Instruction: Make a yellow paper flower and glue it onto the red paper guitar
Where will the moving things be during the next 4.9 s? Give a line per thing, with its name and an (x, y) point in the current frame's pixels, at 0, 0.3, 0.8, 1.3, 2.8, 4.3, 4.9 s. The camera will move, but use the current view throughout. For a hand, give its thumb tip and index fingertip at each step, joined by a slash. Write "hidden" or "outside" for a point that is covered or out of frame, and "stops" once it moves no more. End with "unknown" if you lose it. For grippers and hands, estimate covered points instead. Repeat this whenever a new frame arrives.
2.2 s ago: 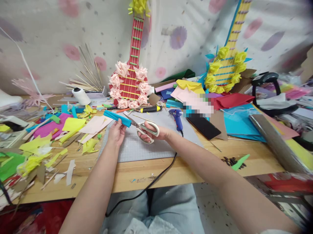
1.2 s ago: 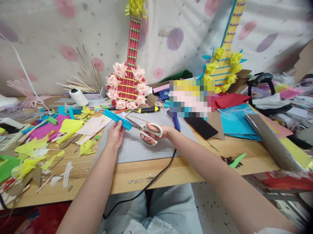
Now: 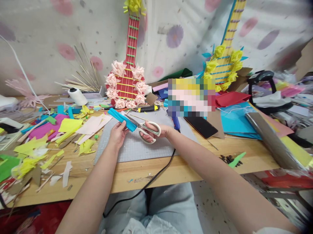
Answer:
white-handled scissors: (143, 128) (144, 127) (139, 123) (139, 123) (142, 116) (146, 126) (148, 125)
folded blue paper strip: (123, 120) (126, 121) (125, 120) (126, 119) (134, 121) stops
left hand: (127, 120)/(126, 122) (131, 122)/(131, 124) (131, 121)/(130, 123) (132, 123)/(131, 125) (135, 124)/(136, 125) (133, 127)/(133, 128) (134, 128)/(133, 128)
right hand: (143, 122)/(142, 136) (143, 120)/(142, 135) (138, 115)/(139, 130) (138, 114)/(135, 129) (134, 122)/(141, 117) (143, 131)/(150, 132) (141, 130)/(150, 132)

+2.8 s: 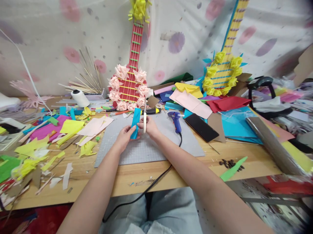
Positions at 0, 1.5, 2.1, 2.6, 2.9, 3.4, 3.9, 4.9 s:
white-handled scissors: (145, 118) (148, 128) (150, 128) (151, 130) (154, 125) (159, 128) (161, 128) (161, 128)
folded blue paper strip: (135, 124) (135, 123) (136, 124) (132, 132) (121, 124) (118, 126) (129, 130) (131, 127)
left hand: (137, 126)/(138, 127) (135, 129)/(134, 130) (135, 130)/(135, 130) (134, 128)/(133, 126) (123, 124)/(124, 124) (121, 124)/(121, 125) (134, 131)/(132, 131) (135, 127)/(134, 125)
right hand: (136, 124)/(143, 119) (146, 133)/(152, 135) (143, 132)/(151, 134) (144, 134)/(153, 136) (149, 129)/(156, 130) (159, 127)/(160, 123) (130, 129)/(130, 122) (136, 123)/(141, 119)

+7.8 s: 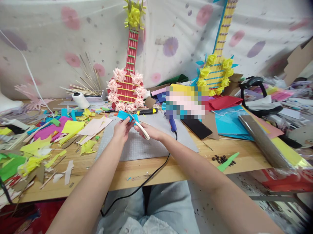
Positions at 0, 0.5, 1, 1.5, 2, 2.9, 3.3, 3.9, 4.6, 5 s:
folded blue paper strip: (124, 116) (126, 117) (126, 118) (130, 119) (132, 119) (129, 123) (128, 124) (124, 119) stops
left hand: (130, 118)/(130, 118) (131, 120)/(130, 119) (131, 121)/(131, 120) (134, 122)/(134, 120) (136, 122)/(136, 120) (132, 127)/(132, 125) (130, 128)/(130, 126) (128, 123)/(128, 122) (131, 125)/(131, 122) (131, 126)/(132, 121)
right hand: (133, 128)/(138, 132) (136, 131)/(141, 133) (137, 133)/(143, 134) (141, 129)/(142, 135) (140, 128)/(142, 133) (142, 132)/(145, 135) (140, 133)/(144, 135) (141, 121)/(141, 128) (131, 126)/(131, 125) (130, 123)/(133, 123)

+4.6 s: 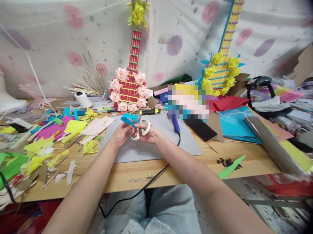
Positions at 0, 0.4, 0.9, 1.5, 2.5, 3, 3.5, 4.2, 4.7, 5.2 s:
white-handled scissors: (140, 125) (142, 124) (142, 119) (141, 122) (142, 122) (142, 125) (142, 129) (145, 129) (147, 128) (149, 131)
folded blue paper strip: (128, 120) (128, 119) (132, 122) (127, 119) (129, 127) (123, 120) (126, 119) (128, 121) stops
left hand: (133, 125)/(133, 122) (134, 126)/(134, 121) (134, 119)/(135, 119) (131, 119)/(128, 119) (133, 126)/(132, 125) (125, 119)/(125, 119) (128, 118)/(128, 119) (130, 120)/(129, 120) stops
right hand: (133, 126)/(133, 125) (132, 124)/(135, 123) (140, 123)/(144, 121) (135, 124)/(141, 121) (135, 128)/(141, 123) unknown

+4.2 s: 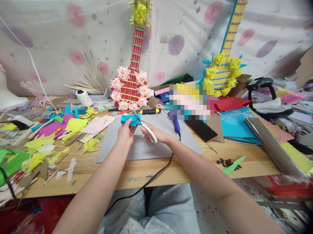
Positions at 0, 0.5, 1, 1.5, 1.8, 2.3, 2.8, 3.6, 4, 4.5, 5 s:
left hand: (131, 119)/(130, 119) (132, 119)/(130, 119) (131, 122)/(130, 120) (131, 124)/(130, 123) (131, 124)/(130, 123) (132, 122)/(131, 121) (133, 121)/(131, 121) (132, 121)/(131, 120) (133, 122)/(131, 121) (134, 123)/(132, 121) (137, 125)/(135, 124)
right hand: (140, 129)/(143, 133) (142, 129)/(147, 133) (144, 134)/(150, 134) (145, 137)/(151, 136) (146, 137)/(152, 138) (145, 135)/(149, 139) (145, 136)/(150, 136) (143, 134)/(149, 134) (144, 134)/(149, 135) (146, 136)/(151, 135) (145, 138)/(150, 138)

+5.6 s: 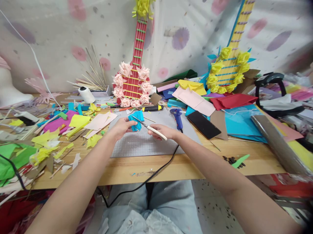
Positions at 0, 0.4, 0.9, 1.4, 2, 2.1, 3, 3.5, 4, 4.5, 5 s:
white-handled scissors: (151, 129) (148, 128) (135, 128) (140, 129) (158, 130) (161, 128) (149, 121) (148, 121) (151, 127) stops
folded blue paper strip: (134, 122) (132, 123) (121, 123) (120, 120) (124, 120) (124, 120) (137, 123) (136, 123) (133, 122) stops
ragged blue paper offcut: hidden hidden hidden (125, 133) (135, 134) stops
left hand: (139, 123)/(137, 122) (136, 123)/(134, 122) (128, 128)/(126, 126) (120, 120)/(119, 120) (124, 120)/(123, 120) (125, 120)/(123, 121) (138, 125)/(135, 125) (142, 126)/(140, 124) (137, 123)/(136, 123) stops
right hand: (147, 133)/(152, 133) (144, 132)/(149, 133) (129, 131)/(137, 133) (135, 131)/(143, 136) (154, 135)/(162, 136) (157, 132)/(164, 133) (141, 125)/(146, 119) (141, 126)/(145, 119) (149, 136)/(154, 129) stops

